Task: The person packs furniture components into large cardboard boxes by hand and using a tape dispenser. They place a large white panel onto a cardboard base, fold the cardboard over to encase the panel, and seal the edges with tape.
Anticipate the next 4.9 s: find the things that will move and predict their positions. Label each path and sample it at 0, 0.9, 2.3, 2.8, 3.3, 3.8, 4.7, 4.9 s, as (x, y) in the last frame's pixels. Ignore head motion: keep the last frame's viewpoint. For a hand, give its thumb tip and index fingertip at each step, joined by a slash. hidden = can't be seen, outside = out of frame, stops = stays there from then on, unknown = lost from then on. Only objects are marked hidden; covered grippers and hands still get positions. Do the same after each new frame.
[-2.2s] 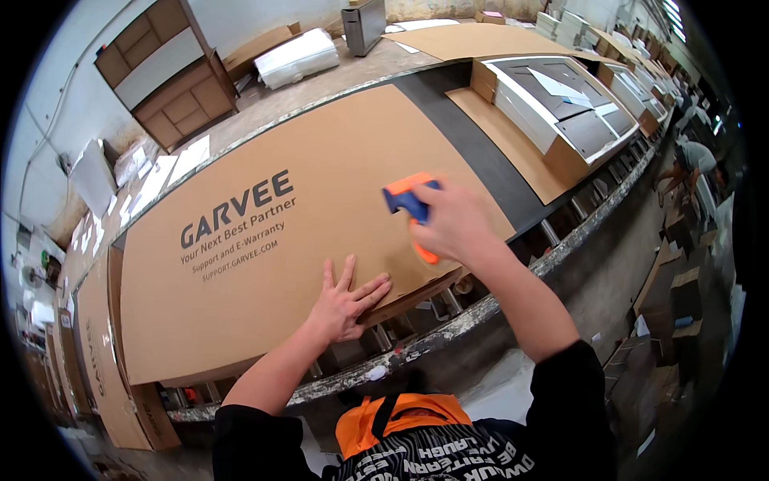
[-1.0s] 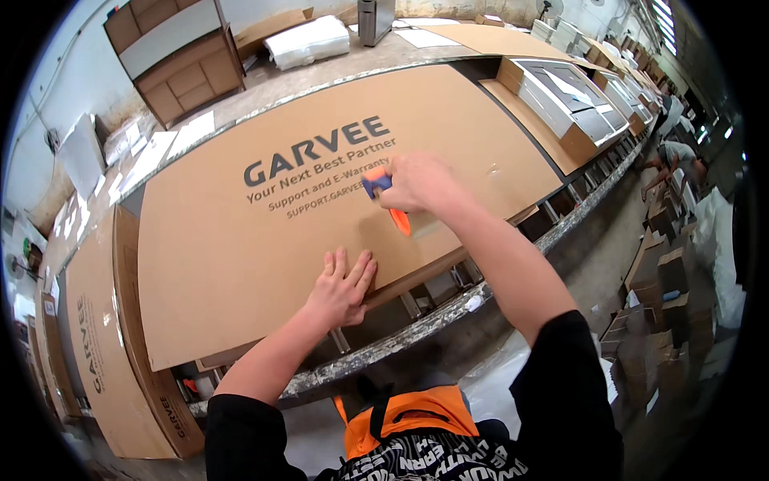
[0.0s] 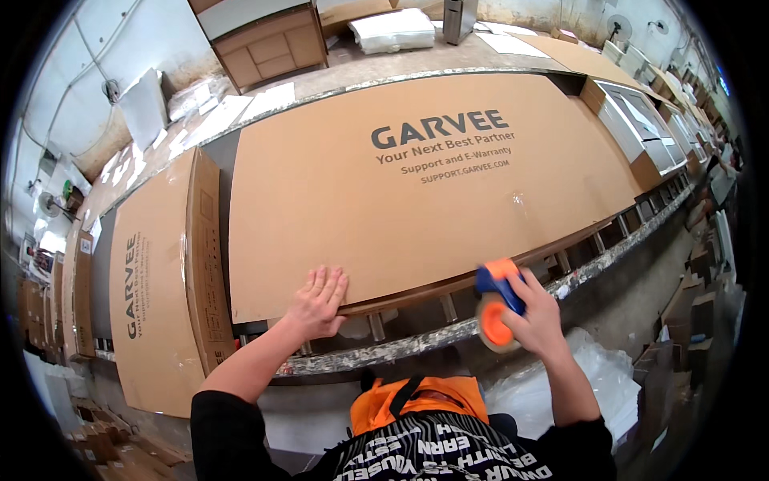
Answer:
orange and blue tape dispenser: (500, 303) (429, 331) (466, 282) (612, 235) (590, 248) (591, 242) (473, 178) (430, 205)
large GARVEE cardboard box: (427, 180) (427, 180) (427, 180) (427, 180) (427, 180) (377, 188) (396, 178) (370, 182)
left hand: (341, 320)/(344, 277) (361, 301)/(345, 270) (295, 304)/(274, 296) (424, 280)/(403, 251) (566, 233)/(563, 206) (412, 303)/(393, 258) (437, 266)/(436, 251) (479, 268)/(480, 242)
right hand: (504, 311)/(507, 275) (399, 352)/(398, 331) (486, 305)/(459, 281) (616, 252)/(607, 241) (582, 271)/(576, 260) (604, 251)/(588, 232) (481, 187)/(479, 164) (471, 166)/(470, 158)

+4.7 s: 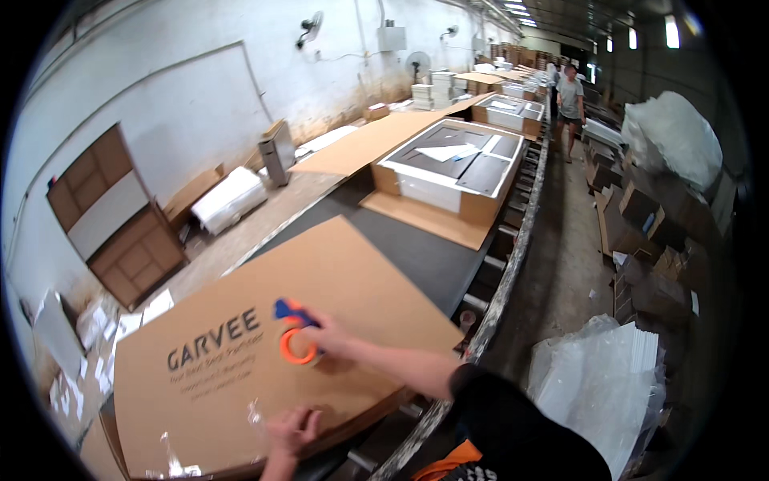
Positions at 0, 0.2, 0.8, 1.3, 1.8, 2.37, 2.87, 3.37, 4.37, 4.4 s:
orange and blue tape dispenser: (297, 333) (286, 370) (286, 370) (286, 370) (286, 370) (286, 370) (286, 370) (286, 370) (433, 387) (423, 397)
large GARVEE cardboard box: (270, 349) (257, 355) (254, 378) (266, 393) (291, 431) (292, 455) (242, 440) (247, 437) (241, 436) (240, 437)
left hand: (315, 418)/(305, 409) (351, 400)/(335, 381) (358, 412)/(338, 395) (341, 448)/(328, 433) outside outside outside outside/(354, 473) (382, 471)/(354, 443) (382, 471)/(353, 443)
right hand: (302, 340)/(296, 318) (296, 320)/(296, 311) (292, 258)/(295, 247) (333, 269)/(333, 253) (443, 349)/(444, 323) (487, 408)/(480, 382) (429, 426)/(425, 404) (411, 406)/(398, 411) (439, 423)/(402, 402) (429, 429)/(395, 405)

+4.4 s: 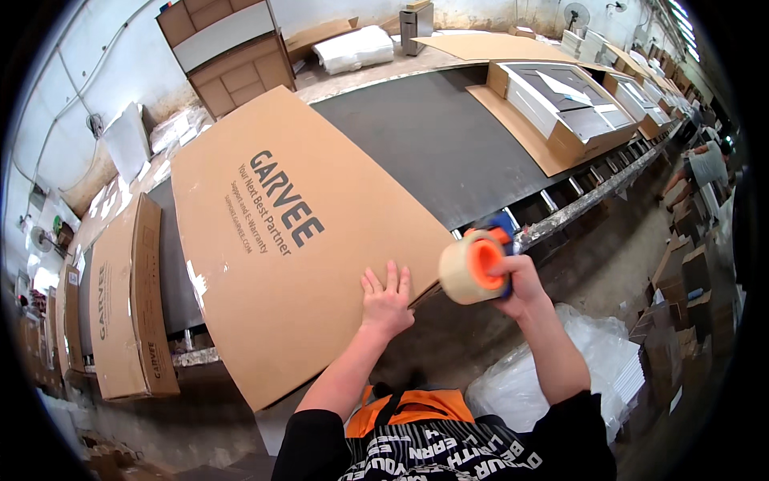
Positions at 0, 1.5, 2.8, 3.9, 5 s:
orange and blue tape dispenser: (478, 262) (344, 340) (340, 393) (264, 344) (325, 362)
large GARVEE cardboard box: (294, 238) (271, 249) (311, 226) (243, 274) (273, 313)
left hand: (409, 312)/(404, 270) (294, 392)/(262, 355) (439, 303)/(435, 289) (265, 402)/(273, 399) (253, 389)/(276, 390)
right hand: (495, 262)/(476, 232) (299, 387)/(309, 376) (390, 363)/(394, 338) (223, 387)/(235, 375) (299, 413)/(313, 393)

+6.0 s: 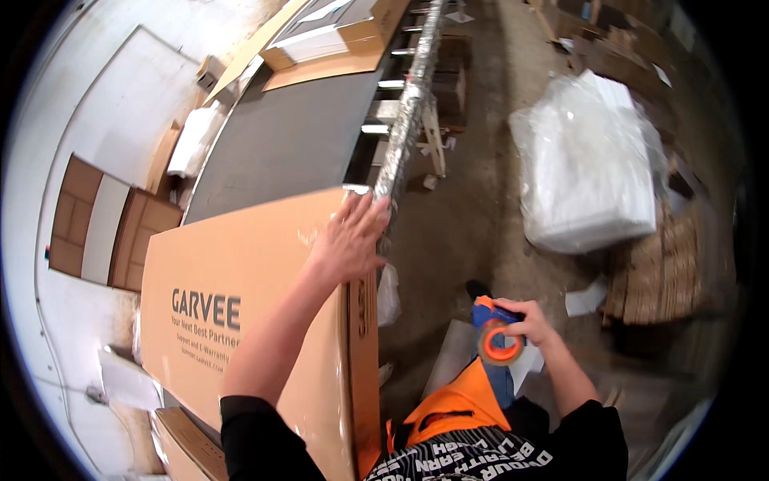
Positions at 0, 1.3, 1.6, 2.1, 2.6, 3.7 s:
orange and blue tape dispenser: (497, 329) (387, 230) (419, 259) (414, 327) (453, 233) (224, 262)
large GARVEE cardboard box: (258, 313) (245, 232) (241, 259) (236, 298) (259, 343) (238, 301)
left hand: (384, 258)/(377, 220) (337, 219)/(325, 208) (338, 226)/(341, 246) (323, 231)/(325, 235) (274, 471)/(274, 466) (399, 270)/(396, 262)
right hand: (502, 333)/(491, 303) (388, 220)/(368, 236) (427, 256)/(398, 259) (429, 327)/(392, 324) (473, 224)/(435, 211) (222, 260)/(225, 260)

